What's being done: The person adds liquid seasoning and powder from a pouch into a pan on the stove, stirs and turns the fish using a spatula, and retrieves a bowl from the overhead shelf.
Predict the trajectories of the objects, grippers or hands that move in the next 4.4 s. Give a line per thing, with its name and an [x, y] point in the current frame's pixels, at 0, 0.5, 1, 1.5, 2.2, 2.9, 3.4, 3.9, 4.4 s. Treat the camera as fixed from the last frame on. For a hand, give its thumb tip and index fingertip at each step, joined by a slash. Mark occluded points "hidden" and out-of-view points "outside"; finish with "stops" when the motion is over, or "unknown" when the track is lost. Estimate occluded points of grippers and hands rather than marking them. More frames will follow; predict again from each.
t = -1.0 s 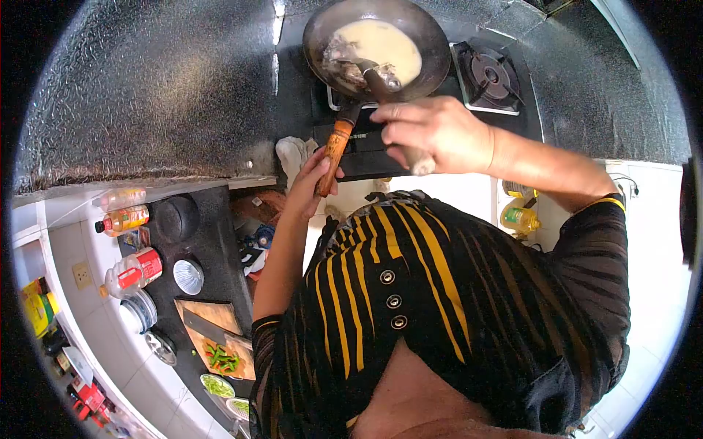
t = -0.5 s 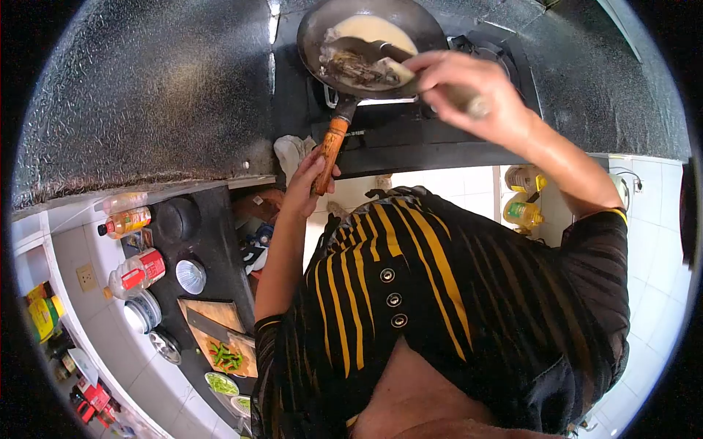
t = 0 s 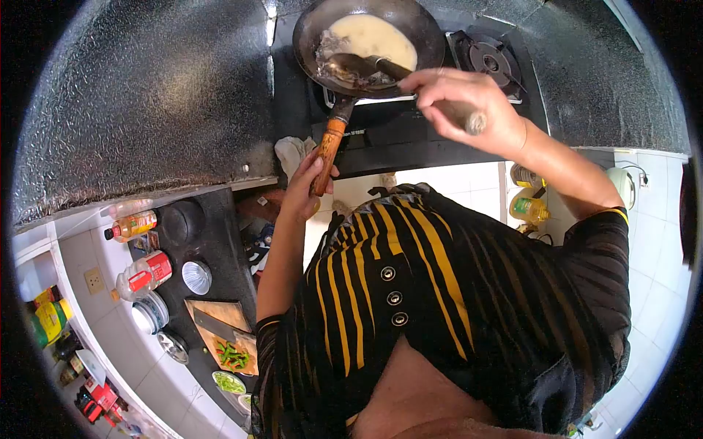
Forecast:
black wok with wooden handle: [369, 45] [376, 45] [367, 48] [374, 43] [367, 43] [379, 36] [425, 29] [387, 34] [301, 351]
spatula with wooden handle: [404, 79] [378, 112] [380, 96] [365, 86] [396, 49] [342, 81] stops
left hand: [320, 160]/[327, 148] [320, 159]/[328, 148] [318, 159]/[326, 149] [319, 159]/[327, 148] [318, 159]/[326, 147] [316, 162]/[325, 150] [302, 162]/[313, 154] [291, 210]/[299, 196] [286, 344]/[288, 335]
right hand: [432, 112]/[427, 105] [401, 157]/[388, 145] [397, 138]/[386, 128] [373, 116]/[370, 106] [407, 87]/[399, 78] [383, 115]/[375, 108] [439, 113]/[431, 97] [435, 113]/[434, 94] [375, 250]/[385, 240]

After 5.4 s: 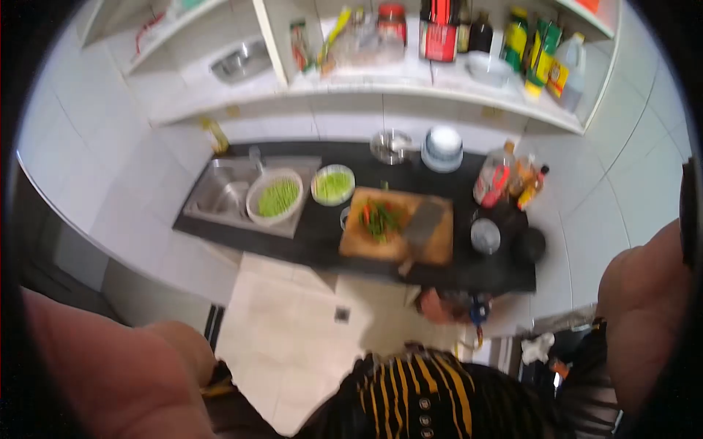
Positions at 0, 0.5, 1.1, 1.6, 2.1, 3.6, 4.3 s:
left hand: [89, 275]/[54, 183] [109, 155]/[70, 89] [147, 107]/[133, 77] [218, 118]/[218, 107] [267, 55]/[271, 47] unknown
right hand: [565, 208]/[578, 149] [548, 68]/[552, 43] outside outside outside unknown

